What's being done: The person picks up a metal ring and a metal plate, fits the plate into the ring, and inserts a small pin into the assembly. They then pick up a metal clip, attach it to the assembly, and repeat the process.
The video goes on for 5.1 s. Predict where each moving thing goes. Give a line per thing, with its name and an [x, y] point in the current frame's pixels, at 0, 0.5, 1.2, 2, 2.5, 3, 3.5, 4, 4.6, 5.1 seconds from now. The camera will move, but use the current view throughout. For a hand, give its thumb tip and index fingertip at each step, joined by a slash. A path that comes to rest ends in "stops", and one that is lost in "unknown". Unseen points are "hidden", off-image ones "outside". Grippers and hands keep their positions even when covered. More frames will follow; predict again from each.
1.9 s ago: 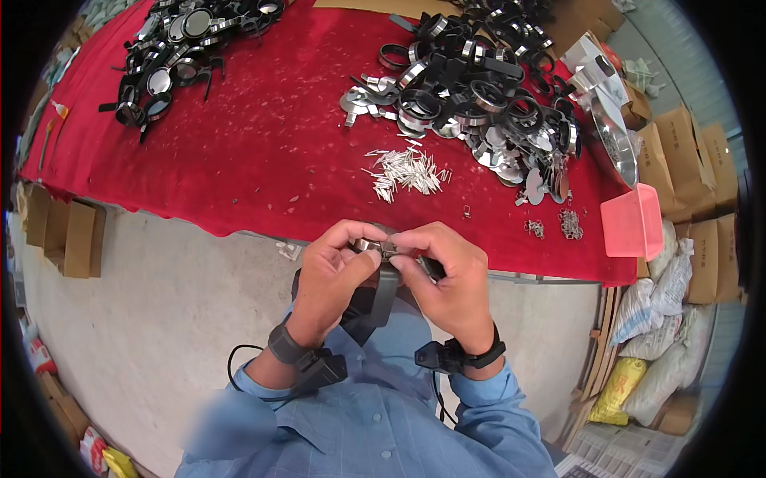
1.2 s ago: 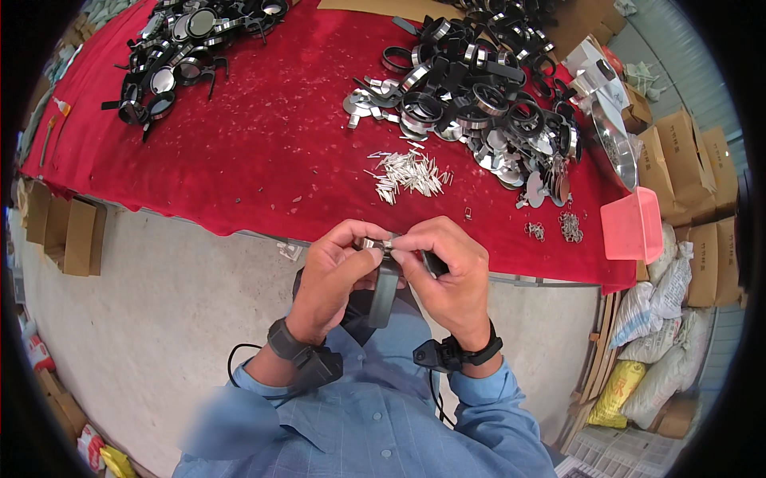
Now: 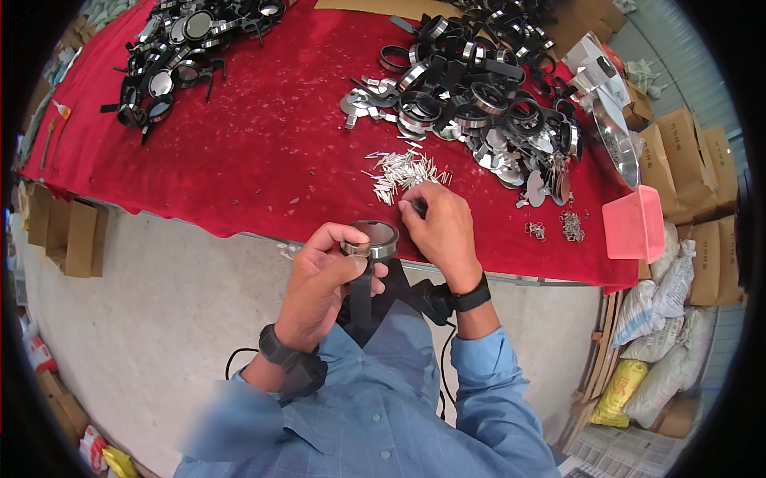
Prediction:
black and steel ring with fitted lid: [371, 240] [361, 238] [363, 236] [358, 237] [361, 237] [337, 215] [309, 220] [306, 219] [297, 215] [265, 117]
small metal pin: hidden hidden [392, 229] [368, 261] hidden hidden hidden hidden hidden hidden
small black hand tool: [419, 208] [400, 203] [429, 245] [400, 271] [399, 267] [397, 244] [355, 261] hidden hidden [392, 240]
left hand: [359, 261]/[362, 238] [351, 261]/[353, 238] [350, 255]/[356, 234] [346, 259]/[348, 236] [351, 255]/[355, 232] [342, 254]/[334, 230] [341, 267]/[318, 249] [338, 268]/[319, 248] [348, 274]/[309, 243] [274, 125]/[249, 83]
right hand: [406, 204]/[412, 201] [390, 205]/[400, 202] [405, 238]/[402, 228] [374, 267]/[379, 242] [377, 265]/[377, 236] [385, 252]/[389, 229] [321, 280]/[354, 248] [324, 274]/[345, 262] [332, 266]/[361, 233] [368, 242]/[388, 227]

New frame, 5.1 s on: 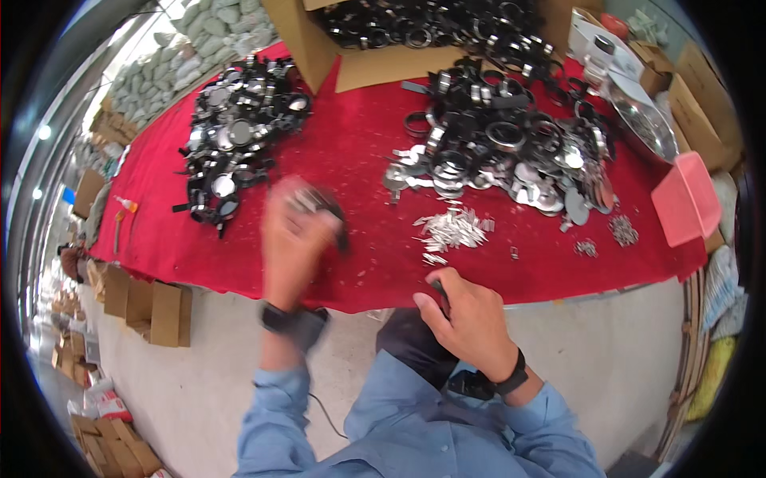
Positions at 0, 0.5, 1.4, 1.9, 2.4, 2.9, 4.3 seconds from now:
black and steel ring with handle: hidden hidden [394, 239] [418, 264] [421, 272] [426, 280] [432, 299]
round metal plate with tab: hidden hidden [571, 204] [456, 266] [424, 280] [436, 273] [434, 299]
small black hand tool: [440, 294] [501, 265] [568, 227] [484, 301] [459, 326] [476, 318] [478, 301]
left hand: [324, 218]/[296, 187] [415, 145]/[402, 126] [374, 246]/[388, 251] [422, 295]/[425, 274] [415, 286]/[425, 270] [428, 301]/[438, 286] [412, 305]/[437, 295]
right hand: [420, 299]/[436, 283] [512, 235]/[511, 224] [565, 226]/[575, 220] [458, 299]/[463, 296] [444, 324]/[443, 298] [459, 302]/[459, 297] [449, 299]/[445, 279]

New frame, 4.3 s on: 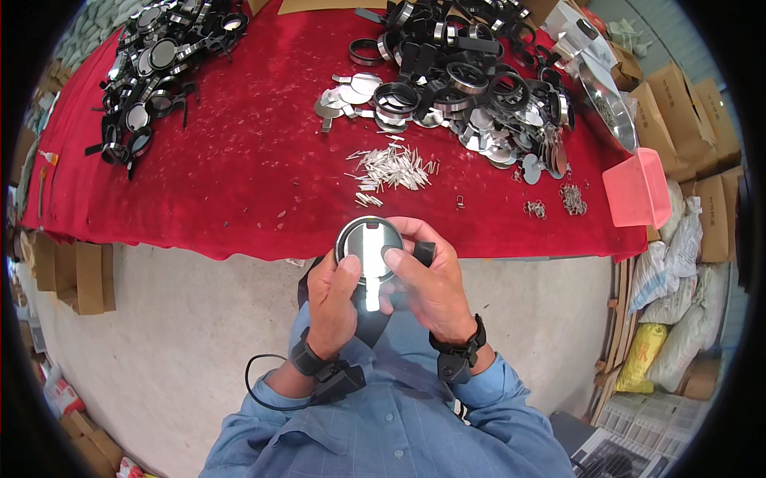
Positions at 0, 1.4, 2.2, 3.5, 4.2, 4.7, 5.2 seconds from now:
black and steel ring with handle: [369, 249] [382, 249] [359, 234] [354, 251] [332, 244] [339, 238] [354, 236]
round metal plate with tab: [371, 249] [383, 250] [360, 227] [355, 242] [334, 236] [341, 229] [355, 227]
small metal pin: hidden hidden hidden hidden hidden [399, 220] [362, 257]
small wire spring clip: [460, 201] [460, 201] [442, 221] [369, 256] [345, 248] hidden hidden
small black hand tool: [424, 253] [432, 247] [473, 225] [411, 272] [396, 203] [430, 221] [406, 269]
left hand: [346, 255]/[374, 244] [367, 275]/[373, 229] [347, 250]/[357, 235] [358, 255]/[362, 238] [321, 247]/[332, 235] [345, 258]/[343, 234] [345, 259]/[343, 235]
right hand: [391, 250]/[384, 225] [414, 235]/[397, 229] [450, 215]/[451, 213] [386, 261]/[384, 246] [388, 202]/[395, 195] [403, 223]/[409, 221] [376, 263]/[372, 250]

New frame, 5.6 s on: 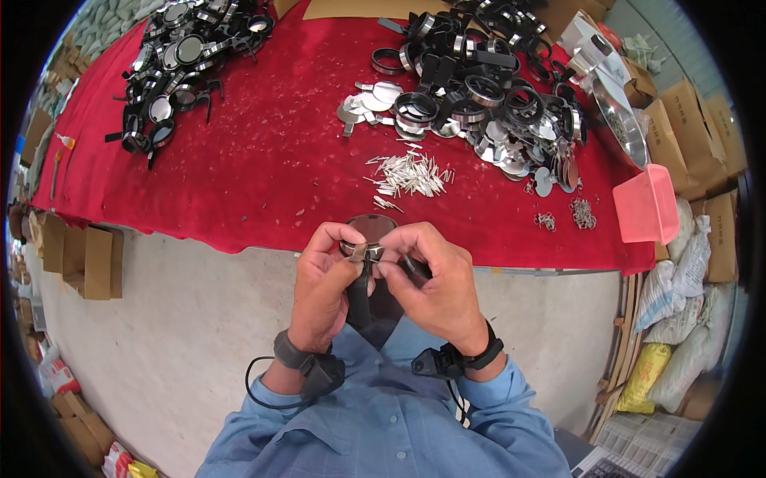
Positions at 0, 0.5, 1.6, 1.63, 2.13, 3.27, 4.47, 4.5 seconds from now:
black and steel ring with handle: [370, 238] [374, 238] [319, 229] [320, 228] [346, 213] hidden hidden hidden
round metal plate with tab: [372, 227] [377, 226] [321, 227] [321, 227] [347, 211] hidden hidden hidden
black and steel ring with handle: [414, 109] [414, 109] [414, 109] [414, 109] [414, 109] [414, 110] [286, 164] [284, 166]
small black hand tool: [414, 270] [404, 274] [367, 266] [367, 266] hidden [521, 193] [499, 156] [501, 158]
left hand: [358, 264]/[357, 237] [364, 262]/[363, 236] [372, 272]/[337, 256] [371, 271]/[337, 255] [369, 259]/[348, 222] [403, 109]/[396, 94] [272, 157]/[282, 136] [274, 162]/[287, 141]
right hand: [386, 265]/[389, 246] [384, 266]/[380, 241] [339, 284]/[366, 261] [339, 284]/[364, 262] [355, 269]/[375, 255] [513, 186]/[529, 180] [490, 155]/[505, 152] [492, 155]/[507, 152]

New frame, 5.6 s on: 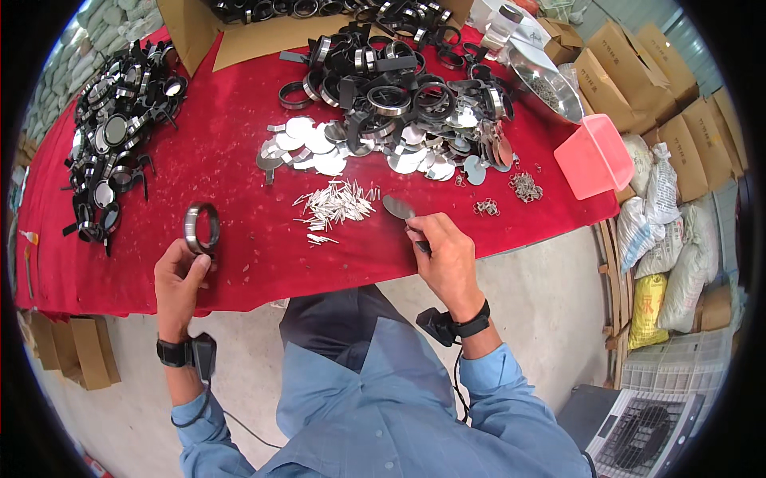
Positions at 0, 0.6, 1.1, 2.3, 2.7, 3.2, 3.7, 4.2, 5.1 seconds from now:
black and steel ring with handle: [201, 227] [335, 260] [331, 266] [343, 290] [353, 290] [332, 288] stops
round metal plate with tab: [397, 208] [337, 248] [333, 259] [343, 290] [353, 287] [332, 284] stops
small black hand tool: [423, 244] [397, 304] [389, 307] [400, 293] [407, 283] [467, 208] [461, 206] [454, 211] [449, 218]
left hand: [205, 264]/[202, 251] [332, 287]/[341, 267] [338, 293]/[340, 267] [330, 303]/[345, 282] [350, 328]/[354, 301] [325, 318]/[327, 299] stops
right hand: [412, 236]/[414, 227] [372, 285]/[367, 275] [366, 291]/[361, 283] [365, 286]/[355, 260] [378, 271]/[369, 260] [466, 198]/[460, 186] [449, 201]/[452, 195] [431, 208]/[432, 206] [429, 217]/[429, 215]

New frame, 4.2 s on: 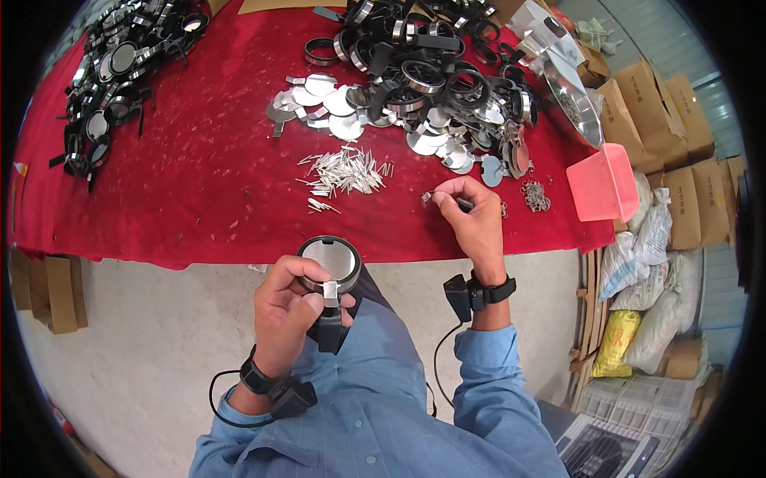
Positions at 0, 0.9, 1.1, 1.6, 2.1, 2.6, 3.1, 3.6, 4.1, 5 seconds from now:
black and steel ring with handle: [329, 264] [331, 267] [334, 266] [330, 270] [316, 258] [323, 238] [310, 236] [314, 239] [323, 243] [319, 246]
round metal plate with tab: [329, 261] [331, 262] [334, 262] [330, 266] [316, 253] [325, 233] [311, 231] [315, 232] [325, 235] [322, 237]
small wire spring clip: [427, 198] [422, 199] [420, 203] [410, 207] [407, 211] [394, 220] [369, 232] [358, 248] [342, 268] [337, 250]
small black hand tool: [463, 204] [457, 211] [451, 213] [460, 208] [441, 219] [428, 233] [392, 252] [403, 266] [396, 274] [395, 261]
left hand: [314, 294]/[320, 275] [317, 296]/[321, 278] [317, 296]/[321, 278] [314, 301]/[318, 280] [299, 289]/[304, 268] [309, 261]/[315, 244] [294, 258]/[302, 243] [299, 256]/[307, 240] [318, 256]/[324, 239] [315, 250]/[319, 236]
right hand: [440, 196]/[441, 195] [437, 205]/[437, 203] [434, 206]/[434, 206] [440, 200]/[439, 200] [423, 213]/[425, 205] [401, 220]/[399, 216] [390, 238]/[377, 217] [390, 259]/[388, 250] [350, 270]/[350, 258] [357, 253]/[355, 243]

